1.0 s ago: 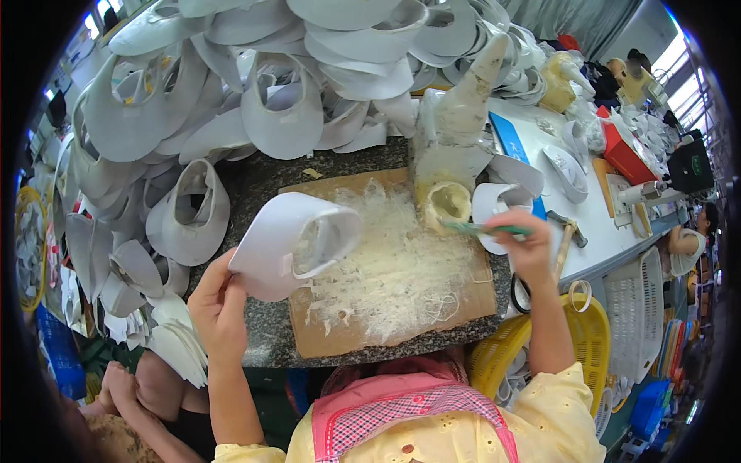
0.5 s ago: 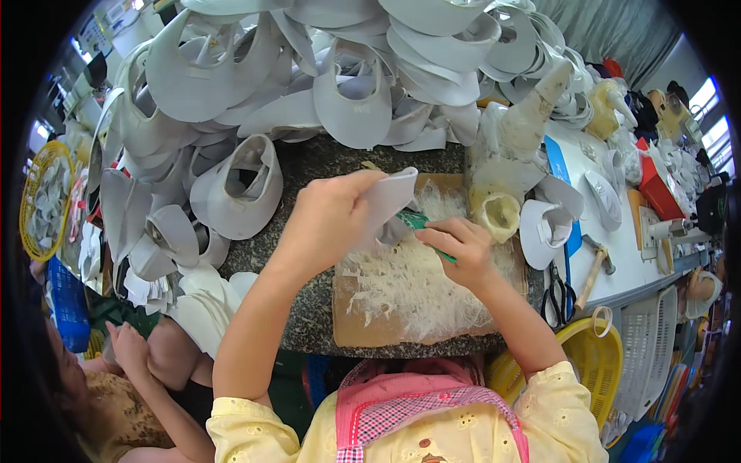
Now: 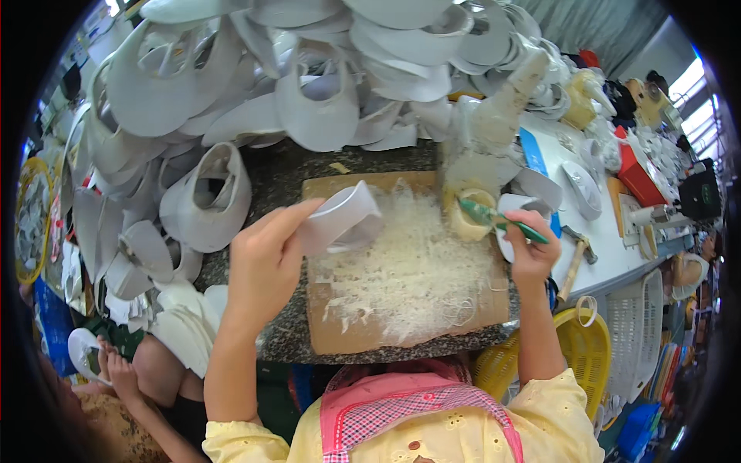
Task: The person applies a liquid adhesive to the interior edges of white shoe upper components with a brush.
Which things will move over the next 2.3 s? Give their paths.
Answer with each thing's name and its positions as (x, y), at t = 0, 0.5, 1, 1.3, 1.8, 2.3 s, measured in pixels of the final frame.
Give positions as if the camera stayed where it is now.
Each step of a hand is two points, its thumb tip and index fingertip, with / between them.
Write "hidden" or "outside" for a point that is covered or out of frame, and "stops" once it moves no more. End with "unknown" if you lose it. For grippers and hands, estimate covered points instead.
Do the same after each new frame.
white shoe upper: (342, 222) (333, 213) (360, 234) (342, 247) (332, 263) (335, 263)
green glue brush: (501, 221) (491, 259) (384, 249) (392, 256) (332, 265) (329, 275)
left hand: (295, 237)/(319, 206) (342, 285)/(358, 260) (374, 319)/(371, 295) (358, 321)/(356, 297) (344, 330)/(347, 310) (341, 330)/(346, 314)
right hand: (510, 223)/(508, 214) (505, 252)/(503, 239) (391, 232)/(388, 224) (394, 237)/(392, 239) (346, 257)/(335, 251) (343, 279)/(328, 281)

